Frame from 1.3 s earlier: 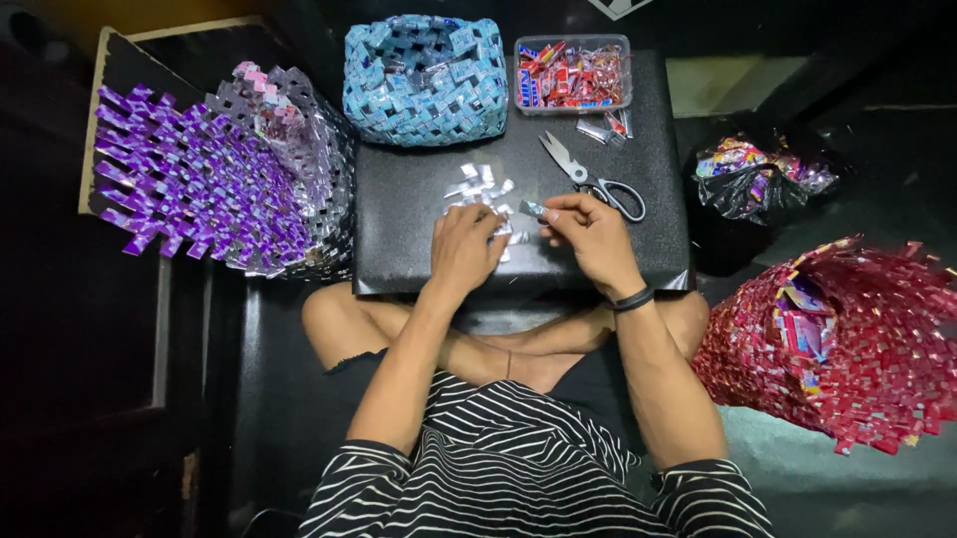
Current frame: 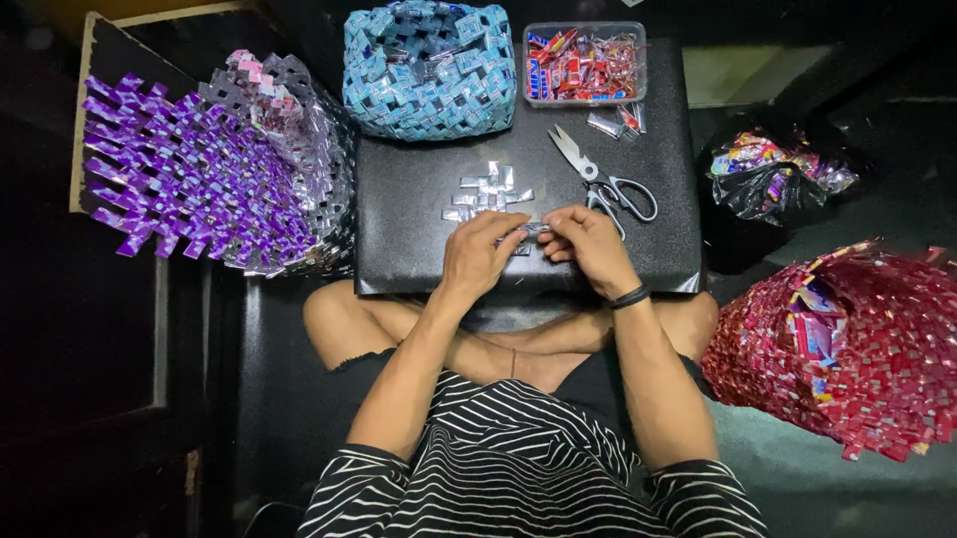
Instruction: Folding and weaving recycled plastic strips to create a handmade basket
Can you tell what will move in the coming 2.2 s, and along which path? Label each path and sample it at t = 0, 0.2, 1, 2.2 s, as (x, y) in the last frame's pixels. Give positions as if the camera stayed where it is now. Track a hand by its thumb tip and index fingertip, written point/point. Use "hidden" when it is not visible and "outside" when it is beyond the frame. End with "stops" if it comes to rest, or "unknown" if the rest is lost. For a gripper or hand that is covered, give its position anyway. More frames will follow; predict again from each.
small folded silver-blue plastic strip: (535, 229) (534, 224) (560, 231) (539, 236)
left hand: (521, 233)/(528, 220) (530, 232)/(530, 211) (555, 250)/(555, 234) (546, 242)/(539, 230)

